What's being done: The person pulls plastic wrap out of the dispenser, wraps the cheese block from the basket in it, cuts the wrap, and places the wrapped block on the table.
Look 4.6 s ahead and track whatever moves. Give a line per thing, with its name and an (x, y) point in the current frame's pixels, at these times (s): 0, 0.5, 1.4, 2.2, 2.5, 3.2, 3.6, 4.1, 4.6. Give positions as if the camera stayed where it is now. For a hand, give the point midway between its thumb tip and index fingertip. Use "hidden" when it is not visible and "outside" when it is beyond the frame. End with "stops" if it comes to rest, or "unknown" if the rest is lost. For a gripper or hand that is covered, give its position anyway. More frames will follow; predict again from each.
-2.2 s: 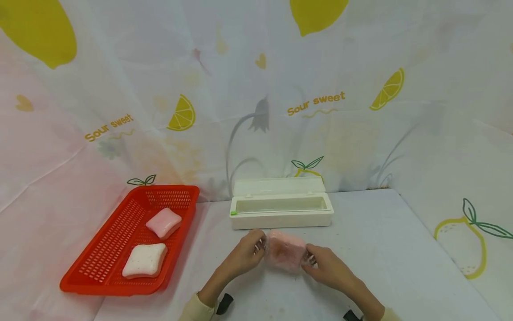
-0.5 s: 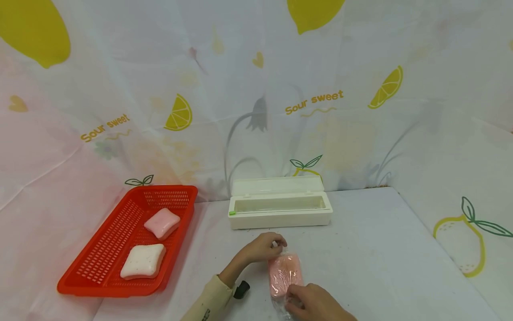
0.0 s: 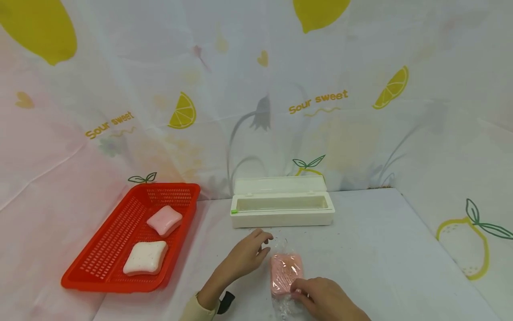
left hand: (267, 247) (268, 299) (279, 303) (277, 297) (277, 288) (273, 280) (272, 276) (292, 288) (289, 289)
right hand: (289, 299) (291, 302) (285, 315) (283, 301) (283, 291) (287, 281) (286, 281) (301, 264) (308, 257)

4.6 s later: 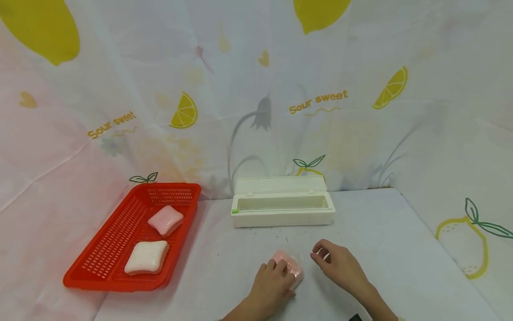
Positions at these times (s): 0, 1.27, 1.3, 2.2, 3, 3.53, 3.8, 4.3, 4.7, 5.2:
left hand: (290, 288) (284, 284) (284, 285) (278, 287) (277, 280) (277, 276) (278, 273) (281, 276) (280, 276) (277, 279)
right hand: (308, 257) (305, 263) (304, 264) (289, 295) (280, 286) (284, 271) (284, 272) (279, 270) (277, 272) (287, 280)

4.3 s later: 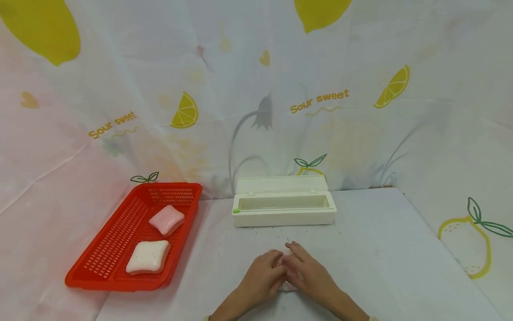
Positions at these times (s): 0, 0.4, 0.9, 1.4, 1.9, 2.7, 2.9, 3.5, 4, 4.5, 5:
pink cheese block in plastic wrap: (284, 270) (282, 270) (283, 272) (286, 277) (284, 277) (284, 279) (284, 280) (299, 272) (351, 241) (367, 236) (366, 236)
left hand: (282, 276) (281, 276) (278, 279) (276, 275) (270, 266) (275, 274) (275, 274) (273, 269) (269, 269) (265, 269) (262, 268)
right hand: (281, 270) (279, 272) (288, 280) (287, 274) (289, 266) (285, 274) (285, 274) (302, 263) (356, 236) (372, 229) (372, 229)

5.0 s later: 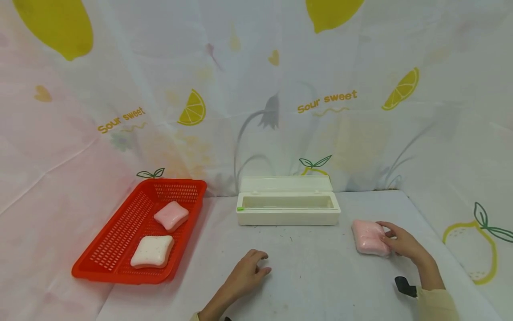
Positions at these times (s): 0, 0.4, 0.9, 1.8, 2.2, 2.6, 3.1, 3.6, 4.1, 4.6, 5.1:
clear plastic wrap sheet: hidden hidden hidden hidden (284, 207) (284, 204) (285, 198) (284, 194) (286, 187) (286, 176) hidden
left hand: (265, 266) (259, 253) (247, 220) (250, 210) (251, 209) (249, 204) (247, 195) (245, 188) (243, 176) (239, 157) unknown
right hand: (376, 231) (375, 223) (342, 212) (309, 208) (310, 209) (311, 204) (312, 192) (313, 186) (317, 175) (320, 155) unknown

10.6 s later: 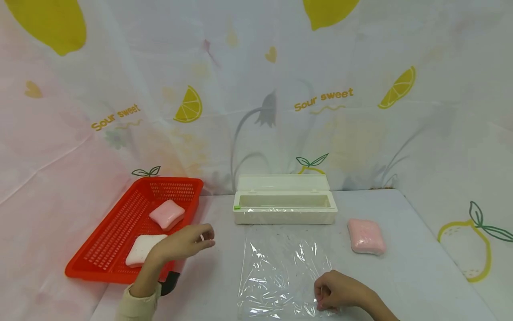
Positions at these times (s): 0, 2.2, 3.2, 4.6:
white cheese block: (147, 251) (146, 252) (165, 229) (234, 241)
left hand: (210, 244) (145, 242) (155, 228) (220, 236)

